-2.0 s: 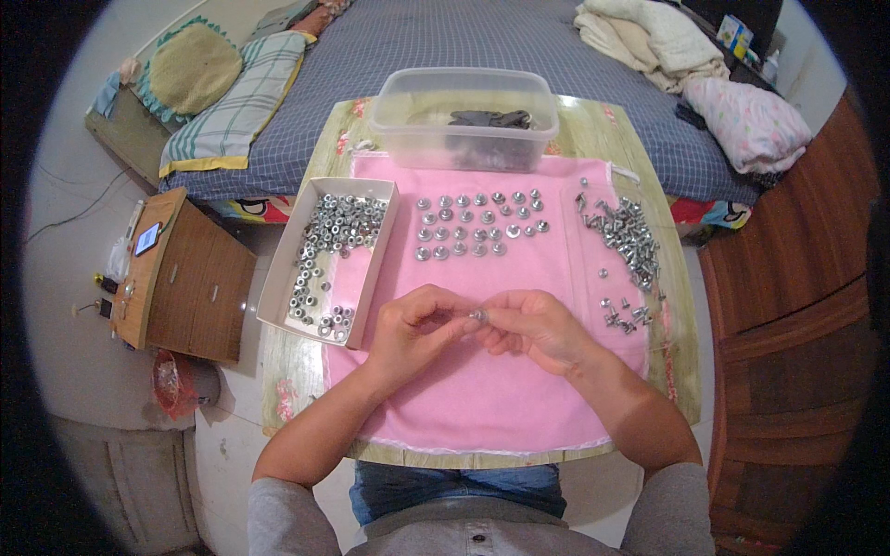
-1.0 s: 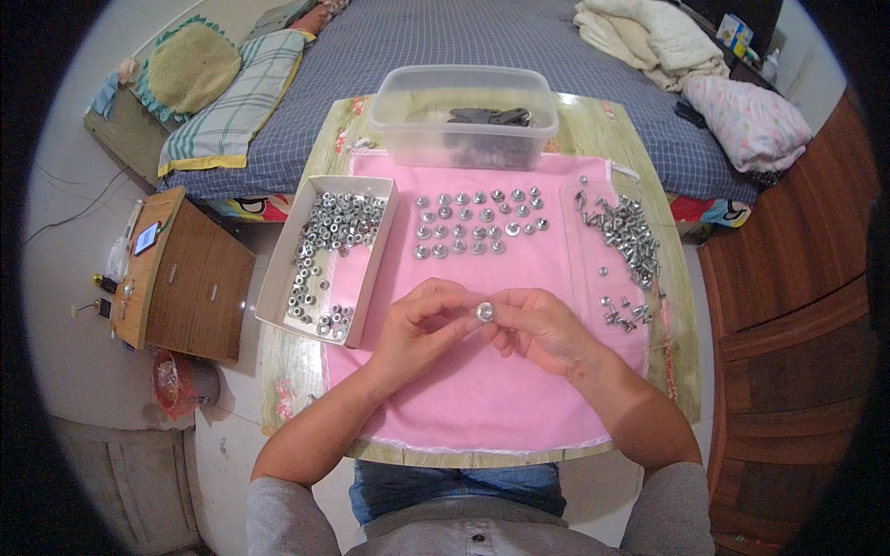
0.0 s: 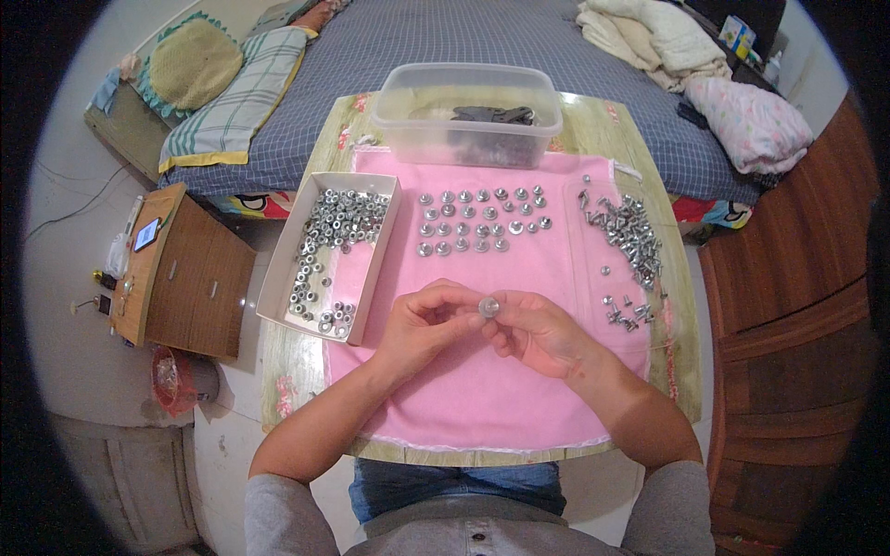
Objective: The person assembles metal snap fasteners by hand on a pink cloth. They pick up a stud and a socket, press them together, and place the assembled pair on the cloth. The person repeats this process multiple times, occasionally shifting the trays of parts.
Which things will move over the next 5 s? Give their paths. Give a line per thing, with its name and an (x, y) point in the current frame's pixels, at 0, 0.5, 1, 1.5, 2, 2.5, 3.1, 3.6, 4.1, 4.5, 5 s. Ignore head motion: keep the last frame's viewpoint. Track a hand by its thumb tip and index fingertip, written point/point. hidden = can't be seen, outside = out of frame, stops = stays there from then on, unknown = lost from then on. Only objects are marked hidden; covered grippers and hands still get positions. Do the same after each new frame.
right hand: (499, 301)/(481, 311) (497, 308)/(476, 311) (496, 310)/(474, 316) (503, 315)/(503, 291) (498, 321)/(508, 317) stops

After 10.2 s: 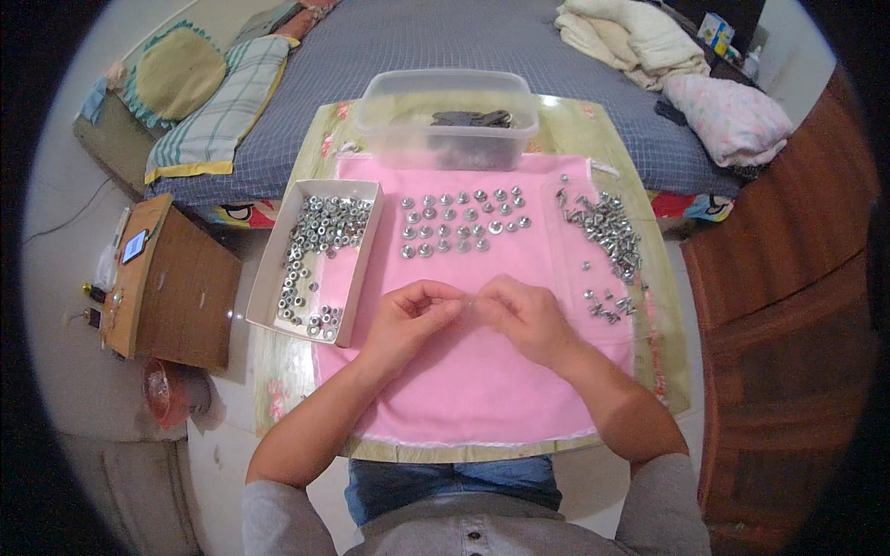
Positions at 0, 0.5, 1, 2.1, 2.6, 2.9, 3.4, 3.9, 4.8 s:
clear plastic lid holding screws: (602, 253) (602, 253) (602, 253) (599, 262) (596, 264) (597, 270) (570, 317) (493, 361) (481, 351)
silver screw and nut assembly: (469, 302) (503, 244) stops
left hand: (457, 307)/(461, 299) (458, 308)/(462, 298) (460, 316)/(464, 306) (462, 320)/(466, 310) (508, 296)/(509, 276) (544, 260)/(543, 256) (505, 346)/(502, 350) (436, 439)/(448, 424) (353, 355)/(339, 332)
right hand: (482, 304)/(489, 305) (517, 244)/(518, 240) (582, 250)/(581, 239) (652, 266)/(651, 267) (649, 268)/(642, 271) (654, 274)/(646, 279) (636, 298)/(630, 300) (544, 304)/(538, 301) (360, 185)/(359, 179)

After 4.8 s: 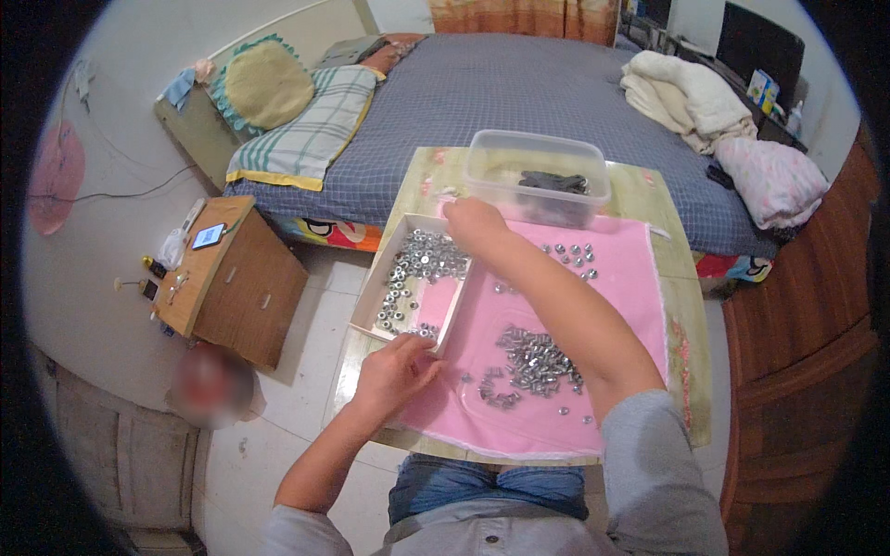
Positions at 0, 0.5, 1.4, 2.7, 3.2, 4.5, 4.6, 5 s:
white cardboard box of nuts and washers: (416, 282) (419, 270) (701, 302) (697, 292) (697, 292) (697, 292) (697, 292) (689, 293)
clear plastic lid holding screws: (535, 378) (535, 378) (535, 378) (548, 386) (451, 312) (422, 290) stops
left hand: (439, 368)/(430, 347) (381, 346)/(371, 343) (621, 263)/(625, 265) (470, 346)/(458, 342) (370, 358)/(371, 369) (448, 359)/(448, 364) (487, 358)/(486, 361) (536, 354)/(533, 353)
right hand: (457, 225)/(455, 220) (490, 229)/(485, 226) (712, 347)/(715, 353) (640, 386)/(646, 388) (507, 231)/(506, 229) (631, 266)/(629, 265) (662, 284)/(662, 281) (663, 352)/(672, 351)

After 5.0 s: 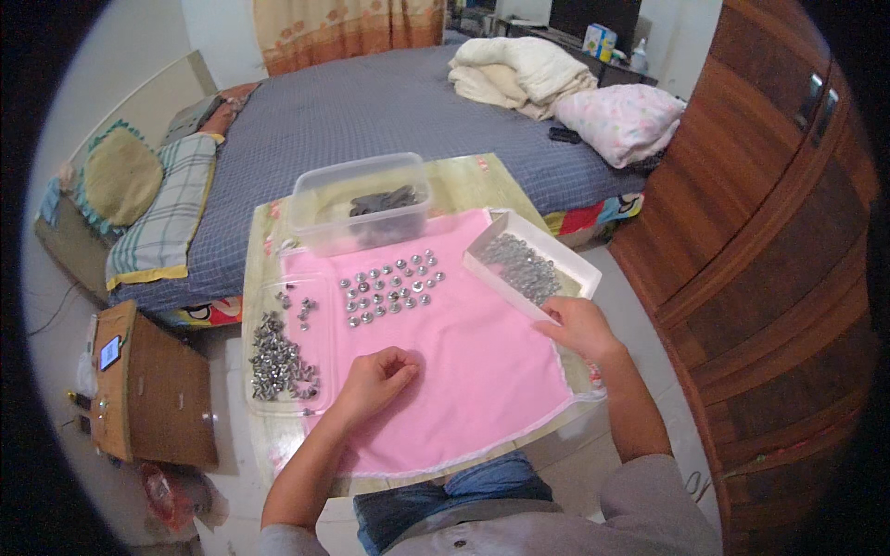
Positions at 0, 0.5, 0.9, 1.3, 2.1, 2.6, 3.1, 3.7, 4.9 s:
small silver screw: hidden hidden hidden hidden (401, 339) (400, 341) (387, 330) (309, 324) (381, 315)
silver washer: hidden hidden hidden hidden hidden hidden hidden (492, 278) (405, 305)
left hand: (415, 369)/(414, 368) (413, 366)/(413, 359) (299, 326)/(295, 321) (307, 327)/(299, 323) (399, 344)/(402, 336) (401, 348)/(403, 336) (386, 338)/(389, 329) (309, 333)/(307, 324) (377, 321)/(377, 318)
right hand: (543, 323)/(554, 318) (534, 323)/(543, 316) (548, 302)/(551, 299) (552, 308)/(555, 304) (507, 255)/(505, 251) (497, 254)/(492, 251) (498, 254)/(500, 249) (493, 269)/(492, 267) (412, 305)/(405, 303)

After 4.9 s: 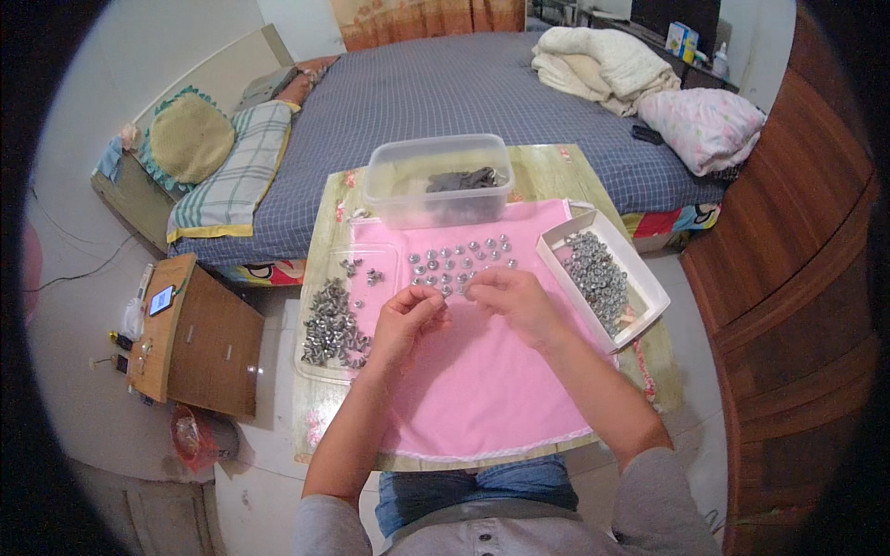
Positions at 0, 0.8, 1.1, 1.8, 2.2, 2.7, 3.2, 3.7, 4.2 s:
small silver screw: (442, 296) (457, 309) (454, 308) (453, 309) (457, 310) (463, 311) (460, 311) (465, 311) (468, 313)
silver washer: (469, 289) (460, 307) (456, 307) (454, 310) (458, 310) (464, 311) (461, 310) (466, 311) (469, 313)
small silver nut: hidden hidden hidden hidden hidden (555, 254) (472, 294) (468, 309) (470, 312)
left hand: (437, 302)/(437, 299) (451, 313)/(455, 305) (448, 312)/(453, 306) (444, 312)/(450, 302) (449, 313)/(453, 303) (455, 315)/(457, 306) (451, 313)/(454, 305) (455, 314)/(460, 308) (458, 316)/(461, 311)
right hand: (476, 290)/(468, 286) (464, 300)/(460, 297) (460, 303)/(458, 300) (554, 264)/(552, 254) (592, 263)/(592, 261) (562, 264)/(554, 260) (485, 297)/(475, 289) (477, 310)/(470, 300) (478, 315)/(473, 307)

